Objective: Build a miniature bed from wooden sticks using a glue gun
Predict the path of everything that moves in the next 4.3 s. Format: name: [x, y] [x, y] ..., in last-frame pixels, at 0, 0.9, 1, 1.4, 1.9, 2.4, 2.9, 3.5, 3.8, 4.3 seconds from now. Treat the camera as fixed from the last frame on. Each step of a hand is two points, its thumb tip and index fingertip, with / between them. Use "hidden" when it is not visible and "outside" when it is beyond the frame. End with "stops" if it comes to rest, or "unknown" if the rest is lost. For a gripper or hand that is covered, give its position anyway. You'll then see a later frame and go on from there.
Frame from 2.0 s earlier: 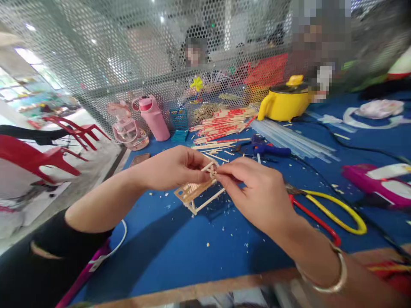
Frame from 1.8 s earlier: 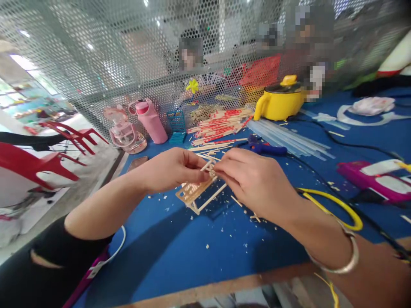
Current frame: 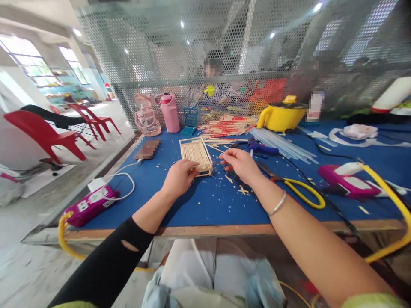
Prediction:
miniature wooden stick bed: [196, 157] [200, 142] [201, 140] [202, 139] [212, 145] [209, 142] [205, 146] [203, 150] [199, 154] [195, 162]
left hand: [198, 171]/[201, 166] [201, 168]/[203, 163] [202, 165]/[203, 161] [203, 146]/[204, 135] [194, 157]/[191, 146] [206, 157]/[202, 163] [202, 153]/[195, 133] [187, 141]/[189, 139] [198, 146]/[202, 146] [202, 154]/[204, 151]
right hand: [220, 156]/[223, 158] [225, 156]/[226, 157] [225, 155]/[226, 155] [228, 134]/[227, 134] [224, 140]/[226, 143] [221, 142]/[223, 141] [224, 140]/[224, 141] [224, 143]/[224, 143] [227, 144]/[226, 145] [201, 143]/[201, 147]

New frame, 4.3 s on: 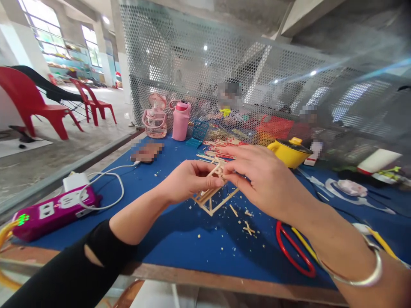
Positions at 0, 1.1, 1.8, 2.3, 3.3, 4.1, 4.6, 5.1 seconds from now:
miniature wooden stick bed: [214, 190] [216, 192] [217, 191] [214, 178] [214, 182] [213, 182] [215, 182] [215, 185]
left hand: [226, 184]/[226, 179] [227, 185]/[229, 182] [229, 181]/[231, 180] [230, 167]/[224, 171] [217, 160]/[219, 169] [223, 167]/[222, 169] [225, 170]/[212, 163] [225, 172]/[209, 147]
right hand: [228, 171]/[224, 174] [238, 174]/[236, 182] [240, 175]/[233, 181] [234, 161]/[232, 169] [226, 160]/[216, 165] [222, 160]/[222, 158] [220, 181]/[232, 168] [227, 180]/[230, 169]

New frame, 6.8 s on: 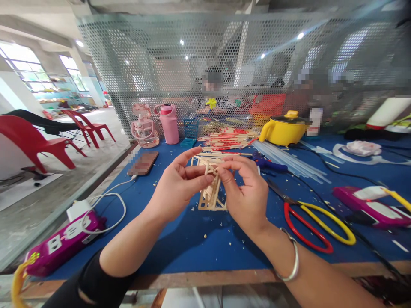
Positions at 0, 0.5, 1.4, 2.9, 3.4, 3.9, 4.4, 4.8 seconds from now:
miniature wooden stick bed: [212, 186] [208, 185] [208, 188] [210, 187] [209, 187] [208, 184] [205, 185] [204, 181]
left hand: [214, 176]/[203, 150] [214, 175]/[202, 149] [214, 171]/[199, 152] [210, 175]/[200, 148] [214, 177]/[199, 146] [209, 169]/[191, 142] [207, 169]/[189, 142] [203, 163]/[189, 142]
right hand: [220, 169]/[219, 168] [220, 171]/[216, 170] [216, 172]/[211, 170] [222, 170]/[214, 169] [217, 171]/[211, 168] [211, 162]/[209, 167] [213, 163]/[205, 168] [211, 162]/[204, 165]

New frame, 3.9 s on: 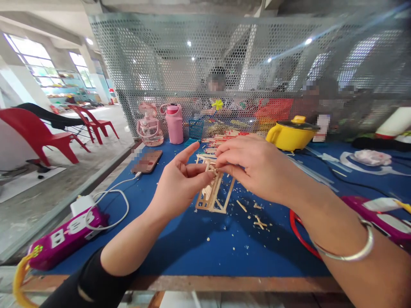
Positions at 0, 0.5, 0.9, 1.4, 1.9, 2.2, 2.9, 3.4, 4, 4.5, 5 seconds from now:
miniature wooden stick bed: [214, 187] [211, 187] [210, 183] [209, 184] [200, 173] [199, 177] stops
scissors with red and yellow handles: [299, 221] [299, 221] [299, 221] [299, 221] [299, 221] [299, 221] [299, 221] [299, 221] [320, 242] [262, 220] [261, 217]
tiny wooden stick piece: hidden hidden [211, 163] [237, 195] [264, 226] [276, 280] [250, 255] [235, 241] [221, 227] [243, 232] [240, 237]
left hand: [218, 172]/[198, 143] [216, 171]/[197, 143] [212, 165]/[197, 143] [215, 168]/[196, 142] [207, 182]/[216, 159] [250, 257]/[249, 261] [268, 274]/[267, 280] [235, 245]/[238, 241] [220, 224]/[223, 226] [237, 239]/[246, 230] [240, 245]/[247, 242]
right hand: [220, 164]/[217, 170] [222, 165]/[213, 170] [220, 164]/[212, 167] [217, 161]/[212, 167] [267, 236]/[266, 238] [283, 287]/[278, 289] [264, 292]/[245, 251] [274, 251]/[268, 243] [322, 247]/[318, 230] [243, 238]/[250, 230] [241, 237]/[248, 223]

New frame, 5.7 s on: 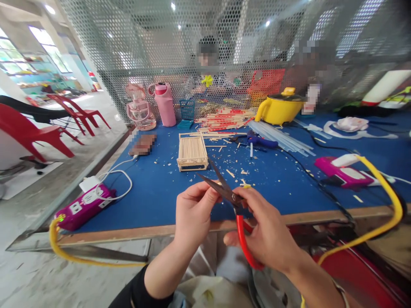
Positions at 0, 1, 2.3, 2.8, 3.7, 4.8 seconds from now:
miniature wooden stick bed: [192, 151] [192, 151] [192, 151] [192, 152] [195, 152] [206, 152]
scissors with red and yellow handles: [238, 210] [239, 214] [290, 183] stops
tiny wooden stick piece: [215, 189] [215, 189] [208, 162] [203, 160] [204, 156] [214, 143]
left hand: [218, 186]/[221, 186] [216, 189]/[217, 189] [199, 166]/[196, 148] [201, 163]/[206, 139] [203, 158]/[210, 136] [215, 147]/[203, 126]
right hand: [224, 231]/[232, 193] [227, 220]/[228, 196] [210, 162]/[210, 164] [204, 161]/[207, 162] [205, 159]/[208, 159] [219, 146]/[214, 144]

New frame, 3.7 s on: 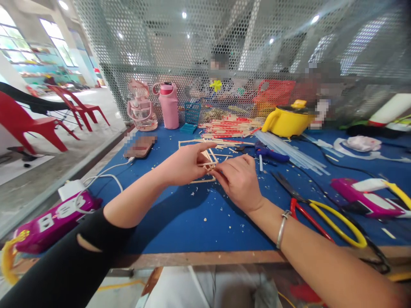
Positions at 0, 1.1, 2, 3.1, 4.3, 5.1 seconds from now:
miniature wooden stick bed: [200, 162] [218, 163] [217, 164] [212, 160] [201, 161] [206, 162]
tiny wooden stick piece: [211, 169] [226, 156] [227, 154] hidden hidden hidden
left hand: [211, 171]/[219, 146] [229, 161]/[214, 133] [230, 162]/[211, 131] [218, 148]/[202, 129] [206, 139]/[194, 126] [211, 146]/[198, 126]
right hand: [213, 172]/[216, 171] [233, 159]/[227, 156] [233, 159]/[227, 156] [224, 149]/[219, 142] [209, 145]/[211, 125] [215, 141]/[206, 142]

